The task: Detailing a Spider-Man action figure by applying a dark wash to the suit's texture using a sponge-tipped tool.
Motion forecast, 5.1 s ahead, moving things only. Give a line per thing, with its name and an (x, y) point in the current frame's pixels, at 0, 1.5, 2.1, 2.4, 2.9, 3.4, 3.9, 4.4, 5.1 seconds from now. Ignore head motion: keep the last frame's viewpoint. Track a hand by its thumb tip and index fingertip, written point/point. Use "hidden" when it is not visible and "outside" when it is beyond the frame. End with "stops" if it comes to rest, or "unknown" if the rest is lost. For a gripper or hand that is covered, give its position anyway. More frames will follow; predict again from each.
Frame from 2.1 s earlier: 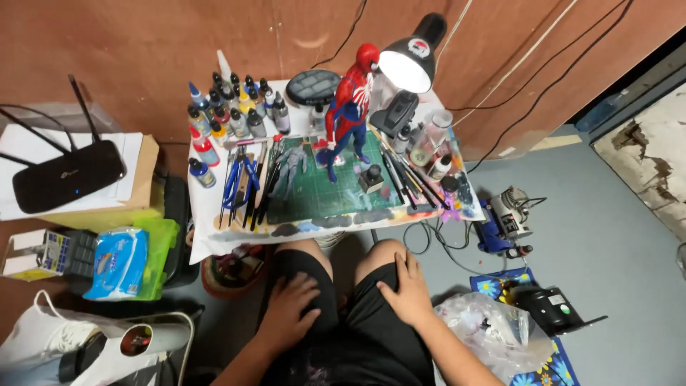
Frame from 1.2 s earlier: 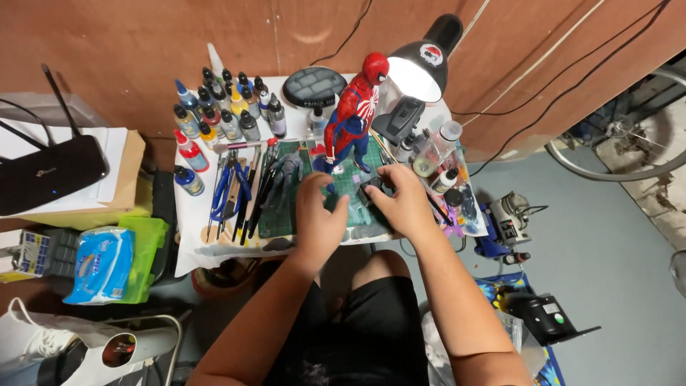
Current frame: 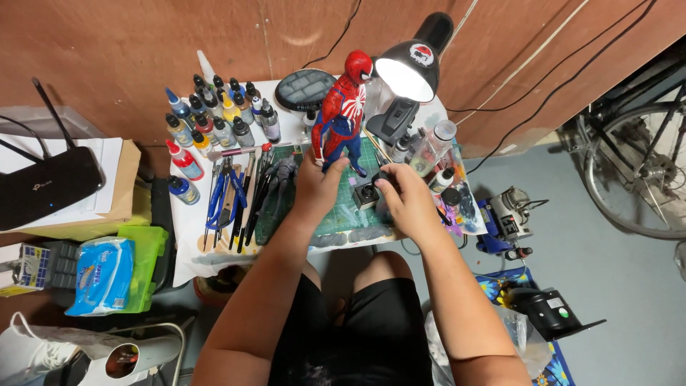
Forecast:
red and blue Spider-Man action figure: (342, 120) (365, 265) (375, 289) (378, 286) (376, 284) (378, 286) (381, 285) (382, 290) (381, 291)
black bottle cap with applicator brush: (382, 180) (453, 267) (446, 306) (446, 299) (440, 285) (446, 283) (448, 286) (448, 289) (441, 296)
left hand: (346, 158)/(334, 146) (349, 290)/(362, 274) (359, 309)/(371, 290) (361, 308)/(375, 284) (361, 308)/(376, 289) (361, 304)/(378, 297) (362, 304)/(378, 295) (367, 316)/(376, 299) (375, 326)/(376, 302)
right hand: (379, 182)/(381, 170) (450, 281)/(451, 254) (438, 321)/(443, 293) (435, 311)/(444, 287) (433, 296)/(441, 275) (438, 295)/(447, 272) (439, 297)/(448, 276) (440, 299)/(448, 279) (431, 305)/(439, 284)

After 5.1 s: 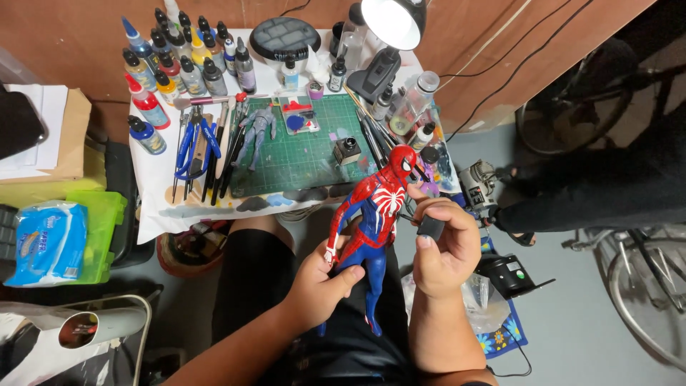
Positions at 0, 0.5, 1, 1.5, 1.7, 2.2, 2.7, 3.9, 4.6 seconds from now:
black bottle cap with applicator brush: (431, 228) (424, 223) (417, 222) stops
left hand: (360, 271)/(361, 249) (366, 278)/(356, 257) (367, 278)/(353, 261) (367, 278)/(353, 260) (366, 277)/(354, 258) (367, 278)/(354, 257) (366, 278)/(354, 256) (365, 279)/(353, 259) (360, 274)/(354, 271)
right hand: (424, 234)/(431, 216) (418, 229)/(424, 210) (409, 228)/(418, 208) (409, 228)/(417, 208) (409, 227)/(418, 208) (408, 227)/(416, 208) (408, 227)/(416, 209) (410, 226)/(418, 208) (415, 227)/(420, 208)

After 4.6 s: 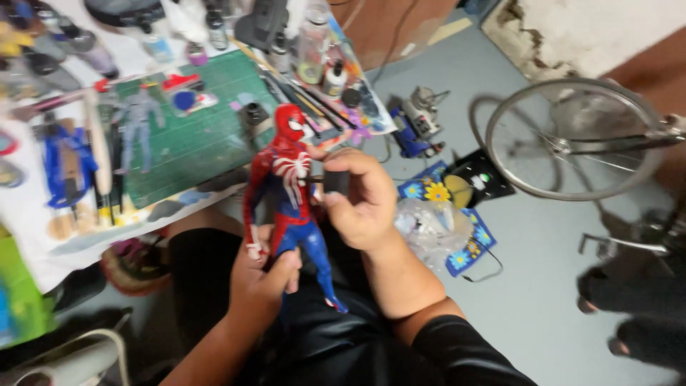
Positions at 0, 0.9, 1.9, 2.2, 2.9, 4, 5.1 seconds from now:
red and blue Spider-Man action figure: (289, 209) (298, 222) (303, 215) (300, 215) (300, 217) (298, 210) (296, 192)
black bottle cap with applicator brush: (336, 181) (356, 216) (338, 198) (337, 195) (339, 195) (369, 229) (319, 231)
left hand: (299, 254)/(294, 252) (290, 261)/(295, 238) (300, 256)/(294, 238) (297, 258)/(296, 241) (296, 259)/(297, 247) (297, 251)/(302, 222) (306, 233)/(307, 206)
right hand: (334, 193)/(335, 169) (347, 225)/(352, 197) (330, 207)/(339, 183) (330, 202)/(339, 182) (331, 202)/(340, 180) (356, 240)/(371, 210) (304, 236)/(332, 215)

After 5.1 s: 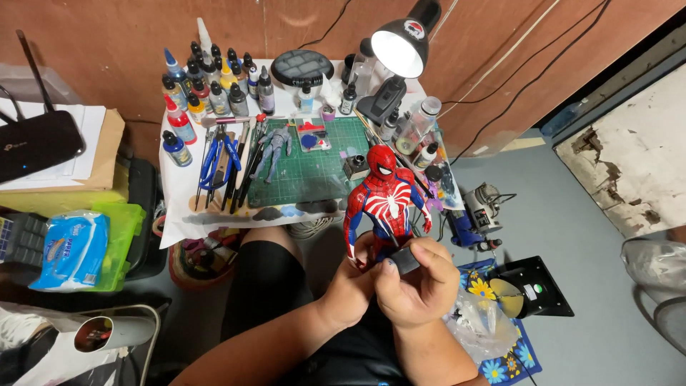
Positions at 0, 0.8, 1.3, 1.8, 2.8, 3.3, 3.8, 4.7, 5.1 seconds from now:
red and blue Spider-Man action figure: (387, 227) (384, 223) (380, 227) (370, 234) stops
black bottle cap with applicator brush: (403, 261) (413, 249) (438, 253) (421, 245) (409, 245) stops
left hand: (387, 262)/(390, 242) (395, 263)/(393, 237) (380, 260)/(382, 241) (377, 262)/(379, 236) stops
right hand: (389, 262)/(418, 251) (402, 251)/(424, 239) (425, 256)/(445, 244) (410, 246)/(432, 237) (398, 244)/(421, 234) stops

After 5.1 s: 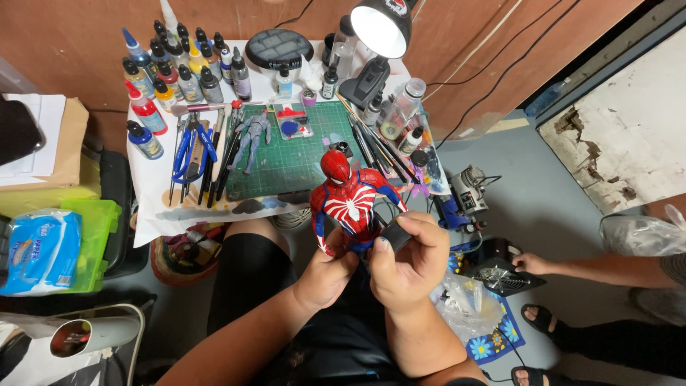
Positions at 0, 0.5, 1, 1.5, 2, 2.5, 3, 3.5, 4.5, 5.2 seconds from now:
red and blue Spider-Man action figure: (354, 226) (353, 227) (352, 227) (337, 207) (298, 202) (287, 206) (289, 208) (289, 206) (309, 224) (322, 236)
black bottle cap with applicator brush: (396, 236) (394, 235) (394, 235) (436, 256) (392, 160) (347, 146) (343, 143) (354, 139) (406, 211) (367, 256)
left hand: (364, 257)/(365, 223) (365, 258)/(365, 222) (365, 256)/(366, 222) (335, 240)/(348, 226) (291, 235)/(300, 215) (271, 235)/(288, 222) (270, 240)/(289, 224) (273, 238)/(290, 223) (286, 253)/(304, 236) (300, 266)/(315, 240)
right hand: (384, 234)/(407, 224) (382, 235)/(405, 225) (382, 235)/(405, 226) (427, 263)/(440, 242) (393, 165)/(398, 149) (343, 150)/(343, 135) (337, 152)/(336, 138) (351, 145)/(348, 131) (392, 220)/(403, 187) (357, 265)/(369, 241)

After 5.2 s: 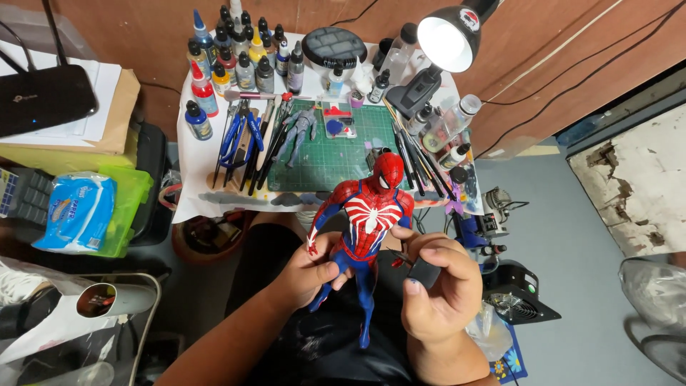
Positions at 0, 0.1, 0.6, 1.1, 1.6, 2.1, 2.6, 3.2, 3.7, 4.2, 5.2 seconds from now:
black bottle cap with applicator brush: (423, 272) (423, 272) (411, 264) (415, 267) (417, 267) (429, 267) (430, 262) (430, 261) (430, 260) (431, 261) (414, 268)
right hand: (412, 280)/(428, 258) (410, 278)/(425, 256) (400, 269)/(416, 249) (403, 271)/(419, 252) (404, 270)/(420, 252) (416, 273)/(432, 250) (417, 266)/(437, 246) (417, 265)/(437, 247) (418, 265)/(438, 246) (419, 265)/(438, 245) (405, 270)/(420, 251)

